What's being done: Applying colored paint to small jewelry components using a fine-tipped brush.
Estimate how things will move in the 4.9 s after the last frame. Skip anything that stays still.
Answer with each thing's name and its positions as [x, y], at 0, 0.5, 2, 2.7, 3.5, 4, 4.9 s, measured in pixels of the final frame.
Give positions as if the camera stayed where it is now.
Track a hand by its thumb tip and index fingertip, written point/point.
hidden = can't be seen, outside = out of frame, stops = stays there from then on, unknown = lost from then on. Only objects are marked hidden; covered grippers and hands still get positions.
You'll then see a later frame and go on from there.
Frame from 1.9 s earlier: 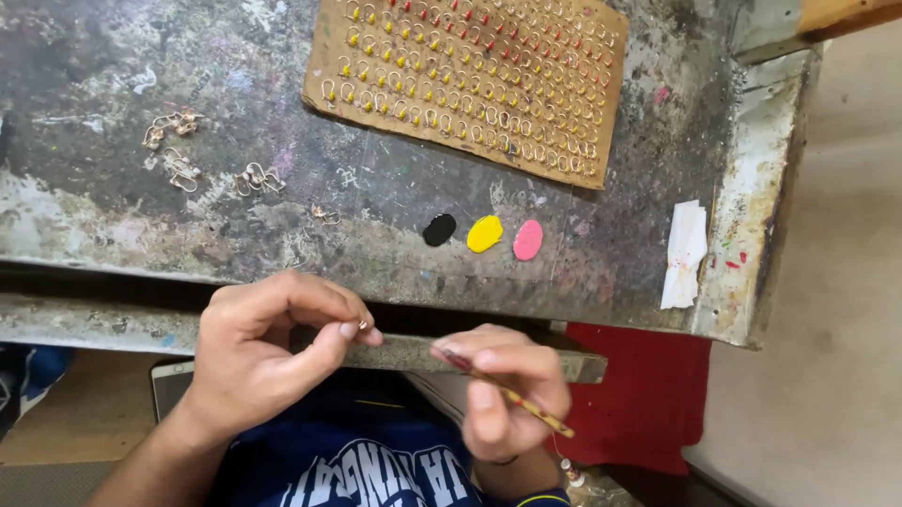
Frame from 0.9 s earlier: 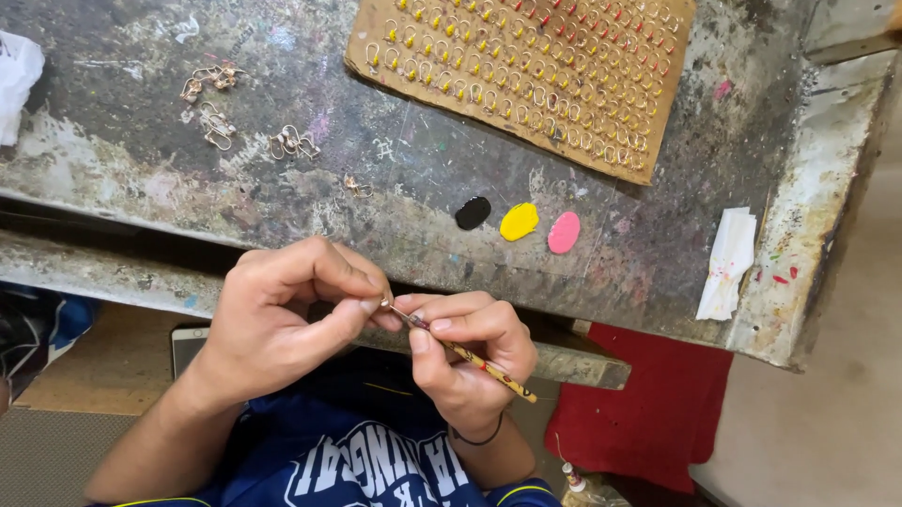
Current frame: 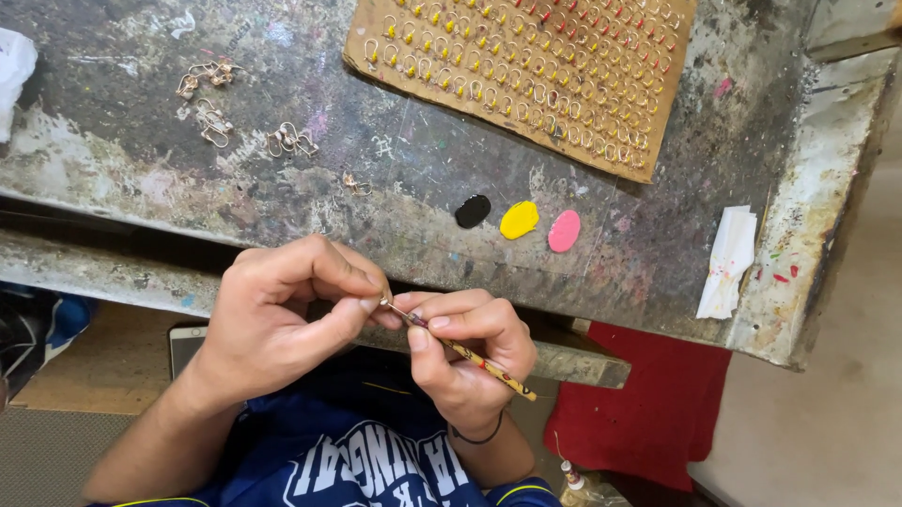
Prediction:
fine-tipped brush with yellow patterned handle: [468, 355] [465, 358] [466, 357] [465, 359] [465, 359] [468, 361] [712, 352]
folded white tissue: [727, 263] [727, 263] [727, 263] [727, 263] [727, 263] [727, 263] [750, 261]
right hand: [412, 328]/[440, 333] [411, 329]/[434, 335] [412, 331]/[436, 334] [409, 333]/[435, 336] [409, 331]/[433, 335] [415, 336]/[439, 336] [711, 319]/[713, 324]

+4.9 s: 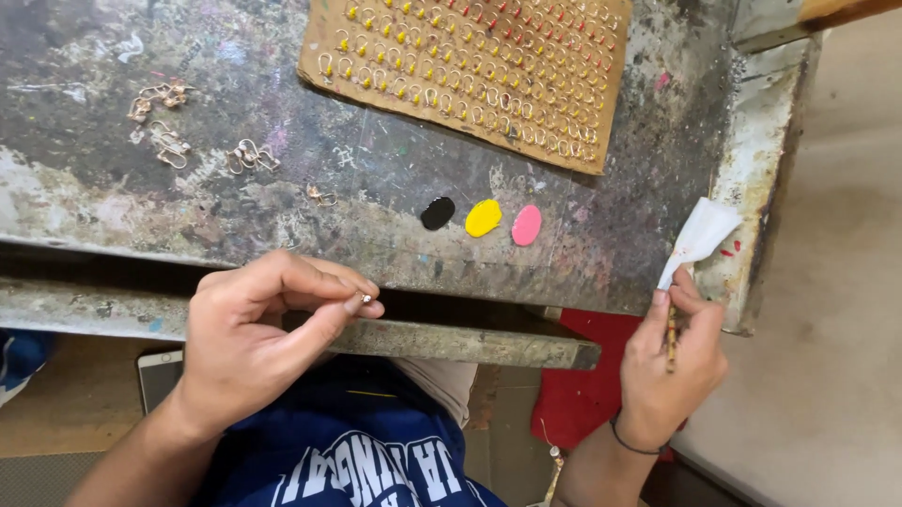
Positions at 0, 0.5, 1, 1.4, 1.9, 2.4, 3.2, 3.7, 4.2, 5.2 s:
fine-tipped brush with yellow patterned handle: [672, 327] [584, 288] [570, 266] [582, 269] [458, 359] [450, 350] stops
folded white tissue: [699, 239] [680, 246] stops
right hand: [669, 296]/[671, 301] [554, 259]/[556, 259] [536, 241]/[539, 241] [554, 244]/[558, 244] [410, 335]/[437, 338] [400, 330]/[426, 332] stops

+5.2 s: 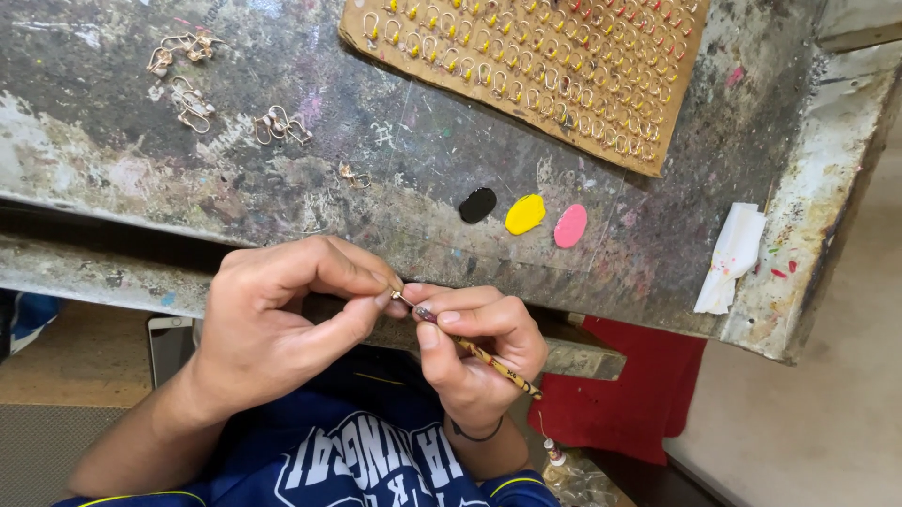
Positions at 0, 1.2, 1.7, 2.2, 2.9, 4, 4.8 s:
fine-tipped brush with yellow patterned handle: [476, 351] [677, 342] [639, 293] [639, 294] [640, 293] [500, 363] [480, 353]
right hand: [423, 323]/[450, 329] [654, 308]/[649, 297] [606, 262]/[611, 268] [606, 262]/[613, 269] [610, 262]/[613, 266] [458, 340]/[478, 340] [432, 329]/[457, 330]

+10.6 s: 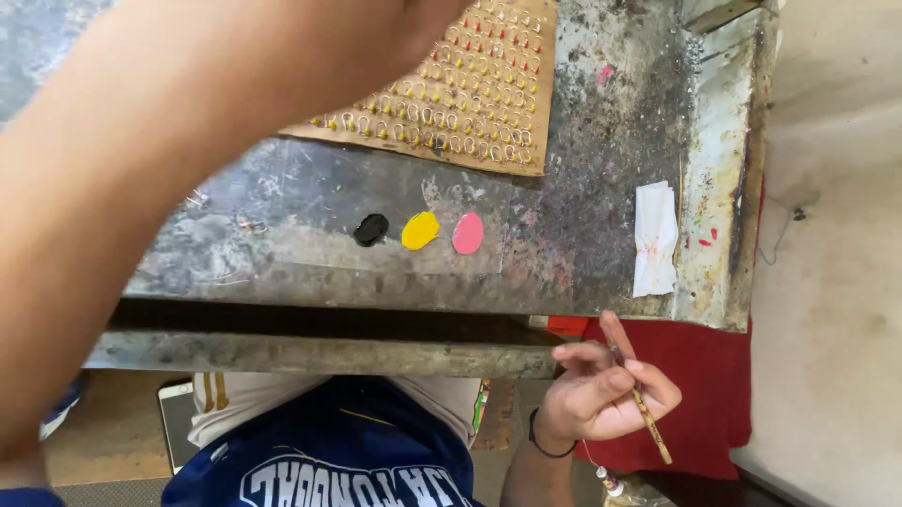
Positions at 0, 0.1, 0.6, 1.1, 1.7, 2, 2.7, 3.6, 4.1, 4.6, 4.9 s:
fine-tipped brush with yellow patterned handle: [638, 401] [637, 403] [600, 388] [570, 362] [457, 279] [452, 273] [477, 303] [382, 383] stops
right hand: [632, 374]/[634, 365] [627, 375]/[630, 367] [570, 360]/[583, 355] [533, 327]/[544, 324] [422, 259]/[417, 260] [419, 250]/[413, 254] [440, 284]/[446, 282] [330, 369]/[353, 369] stops

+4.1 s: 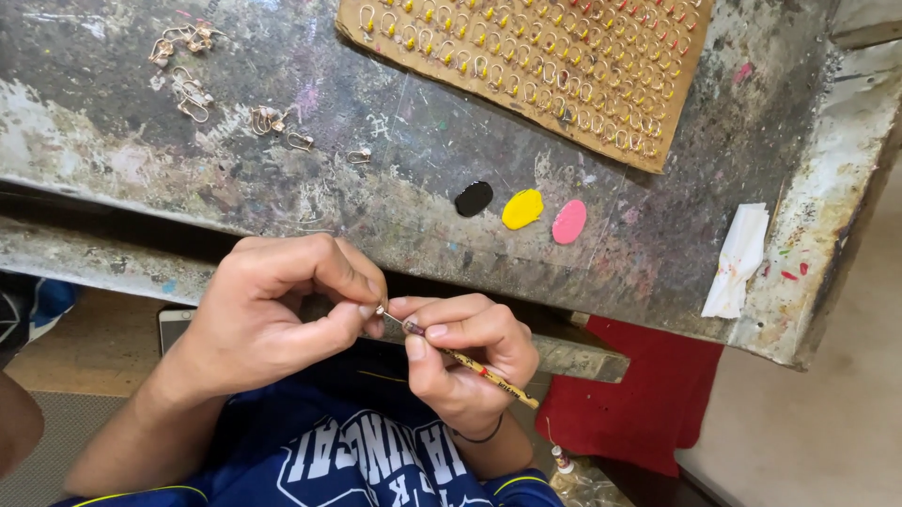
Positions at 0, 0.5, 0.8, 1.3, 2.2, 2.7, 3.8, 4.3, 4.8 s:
fine-tipped brush with yellow patterned handle: [468, 362] [467, 361] [469, 361] [466, 362] [465, 363] [538, 381] [669, 335] [615, 268] [630, 278]
small metal earring piece: [381, 310] [380, 310] [380, 310] [379, 310] [378, 311] [376, 308] [393, 293] stops
right hand: [410, 336]/[438, 341] [409, 336]/[436, 340] [411, 335]/[438, 340] [409, 338]/[434, 339] [405, 337]/[433, 339] [495, 344]/[526, 340] [640, 297]/[649, 293] [580, 236]/[582, 239] [596, 251]/[606, 251]

